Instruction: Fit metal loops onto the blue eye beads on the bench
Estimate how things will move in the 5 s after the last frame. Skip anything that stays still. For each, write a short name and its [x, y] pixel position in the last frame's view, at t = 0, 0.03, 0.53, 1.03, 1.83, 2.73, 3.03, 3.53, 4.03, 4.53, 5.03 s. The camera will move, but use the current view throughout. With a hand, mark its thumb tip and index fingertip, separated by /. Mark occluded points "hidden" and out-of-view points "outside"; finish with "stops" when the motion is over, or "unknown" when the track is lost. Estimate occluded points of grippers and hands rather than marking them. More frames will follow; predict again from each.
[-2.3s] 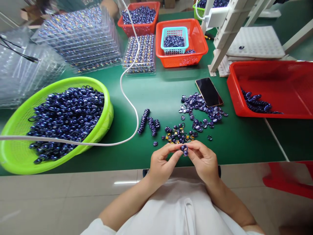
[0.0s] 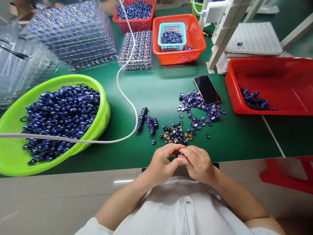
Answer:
blue eye bead with shell: [181, 154] [181, 154] [165, 154] hidden hidden hidden hidden hidden hidden hidden hidden
blue and gold eye bead: hidden hidden hidden hidden [185, 143] [186, 155] [182, 152] [183, 153] [178, 156] [171, 157] [183, 150]
dark blue loop ring: [154, 142] [154, 142] [154, 142] [154, 142] [154, 142] [154, 142] [154, 142] [154, 142] [151, 141] [169, 143] [178, 147]
left hand: [186, 159]/[187, 150] [186, 159]/[187, 150] [171, 161]/[170, 143] [75, 120]/[48, 107] [182, 144]/[187, 143] [181, 156]/[182, 154] [177, 154]/[182, 155] [163, 154]/[167, 148] [151, 143]/[155, 141] [170, 142]/[170, 140] [180, 150]/[181, 144]
right hand: [183, 156]/[177, 152] [183, 157]/[176, 152] [173, 159]/[163, 147] [199, 135]/[197, 131] [189, 145]/[189, 143] [192, 151]/[190, 147] [185, 153]/[183, 153] [186, 155]/[183, 156] [183, 156]/[180, 158] [177, 160]/[172, 158] [188, 152]/[185, 153]

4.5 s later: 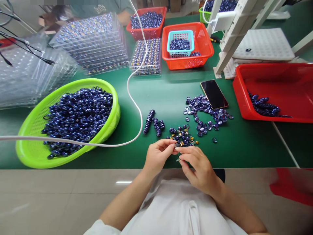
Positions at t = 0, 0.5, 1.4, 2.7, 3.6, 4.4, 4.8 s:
blue and gold eye bead: [178, 160] [190, 153] [188, 154] [185, 153] [190, 150] stops
dark blue loop ring: [176, 146] [185, 151] [187, 153] [183, 152] [189, 151] stops
left hand: [177, 144]/[176, 143] [186, 153]/[187, 148] [187, 156]/[191, 151] [184, 148]/[185, 146] [190, 151]/[190, 145] [190, 152]/[191, 148] [191, 153]/[192, 149]
right hand: [183, 163]/[179, 161] [194, 156]/[191, 156] [191, 152]/[190, 156] [193, 154]/[191, 150] [194, 153]/[194, 153] stops

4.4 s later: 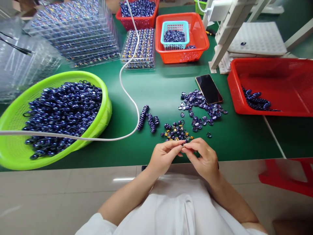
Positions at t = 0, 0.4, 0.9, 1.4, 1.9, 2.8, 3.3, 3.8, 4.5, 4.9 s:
blue and gold eye bead: [183, 146] [184, 148] [184, 148] [183, 150] [179, 149] [185, 148] [183, 154] stops
dark blue loop ring: [182, 146] [184, 148] [183, 148] [183, 150] [179, 147] [184, 146] [182, 149] [182, 149] [185, 151] [185, 152]
left hand: [184, 147]/[186, 143] [185, 148]/[186, 144] [182, 149]/[186, 144] [184, 150]/[186, 146] [181, 143]/[181, 140] [184, 148]/[184, 144] [184, 151]/[184, 147] [180, 150]/[185, 147] [180, 153]/[186, 148] [181, 154]/[185, 151]
right hand: [186, 149]/[184, 147] [188, 148]/[186, 148] [186, 146]/[186, 149] [185, 146]/[186, 149] [183, 155]/[180, 150] [190, 150]/[185, 148] [189, 153]/[185, 152] stops

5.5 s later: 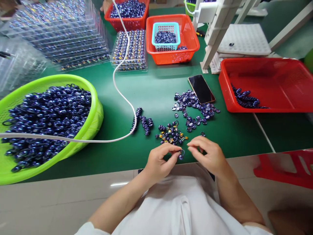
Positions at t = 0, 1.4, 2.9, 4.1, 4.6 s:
blue and gold eye bead: [181, 157] [175, 150] [177, 148] [177, 155] [170, 154]
dark blue loop ring: [182, 153] [175, 147] [177, 148] [177, 155] [170, 154]
left hand: [177, 153]/[181, 151] [173, 148]/[175, 144] [178, 154]/[178, 147] [183, 163]/[185, 150] [177, 164]/[175, 147]
right hand: [192, 148]/[189, 148] [179, 149]/[178, 146] [183, 149]/[177, 146] [178, 158]/[175, 157] [171, 158]/[165, 154]

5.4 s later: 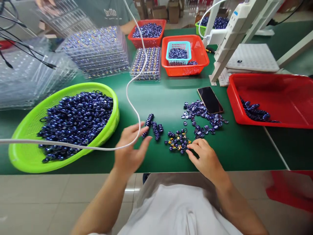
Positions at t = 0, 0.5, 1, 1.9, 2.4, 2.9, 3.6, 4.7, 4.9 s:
blue and gold eye bead: hidden [190, 145] [193, 153] [188, 158] [189, 166] [184, 168] [185, 163] [185, 156] [184, 157]
dark blue loop ring: hidden hidden hidden hidden hidden hidden [155, 141] [182, 155] [183, 157]
left hand: [150, 138]/[149, 129] [180, 152]/[184, 145] [189, 157]/[188, 150] [188, 162]/[188, 158] [185, 167]/[186, 167] [186, 171]/[187, 169] [156, 142]/[157, 139] [183, 158]/[186, 151] [183, 160]/[189, 154]
right hand: [190, 150]/[187, 148] [192, 148]/[189, 149] [196, 150]/[195, 152] [194, 154]/[194, 157] [186, 172]/[182, 164] [187, 167]/[185, 169] [189, 163]/[189, 164] [190, 156]/[188, 158] [188, 156]/[187, 159]

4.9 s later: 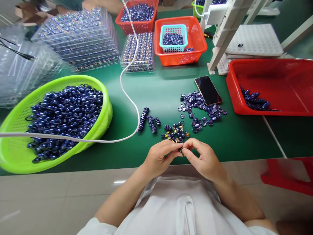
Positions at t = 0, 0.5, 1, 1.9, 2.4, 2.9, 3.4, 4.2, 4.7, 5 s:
blue and gold eye bead: [181, 150] [180, 150] [179, 150] [181, 148] [183, 147] [181, 143] [185, 148] [186, 160] [187, 157] [184, 159]
left hand: [180, 153]/[186, 147] [180, 152]/[182, 148] [179, 149]/[181, 145] [181, 149]/[181, 147] [186, 149]/[185, 145] [182, 146]/[180, 142] [180, 148]/[180, 145] [182, 152]/[181, 147] [182, 153]/[180, 150] [184, 155]/[182, 152]
right hand: [185, 149]/[183, 152] [184, 149]/[183, 153] [180, 146]/[181, 147] [184, 153]/[180, 153] [187, 148]/[187, 149] [185, 152]/[179, 148] [192, 152]/[188, 155] [190, 158]/[187, 159] [191, 156]/[188, 153] [190, 158]/[185, 156]

